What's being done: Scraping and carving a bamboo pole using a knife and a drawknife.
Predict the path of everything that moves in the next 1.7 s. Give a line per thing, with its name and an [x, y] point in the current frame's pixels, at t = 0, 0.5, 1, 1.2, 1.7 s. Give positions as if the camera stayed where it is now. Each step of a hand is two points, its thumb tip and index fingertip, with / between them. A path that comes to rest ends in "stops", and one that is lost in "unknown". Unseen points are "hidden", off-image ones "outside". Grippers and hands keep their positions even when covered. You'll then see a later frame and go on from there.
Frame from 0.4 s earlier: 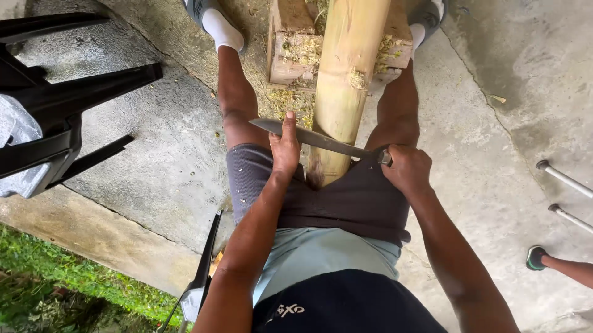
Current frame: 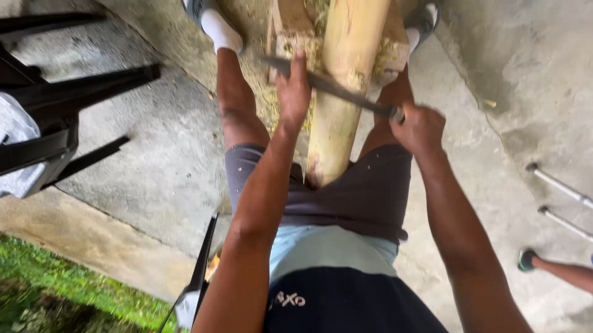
long-bladed knife: [338, 91] [340, 87] [337, 112] [337, 98] [339, 96]
left hand: [298, 56]/[304, 60] [297, 55]/[305, 77] [296, 83]/[297, 87] [296, 73]/[290, 69] [294, 58]/[302, 76]
right hand: [393, 111]/[405, 118] [395, 107]/[407, 116] [392, 126]/[404, 133] [392, 122]/[404, 129] [394, 114]/[409, 123]

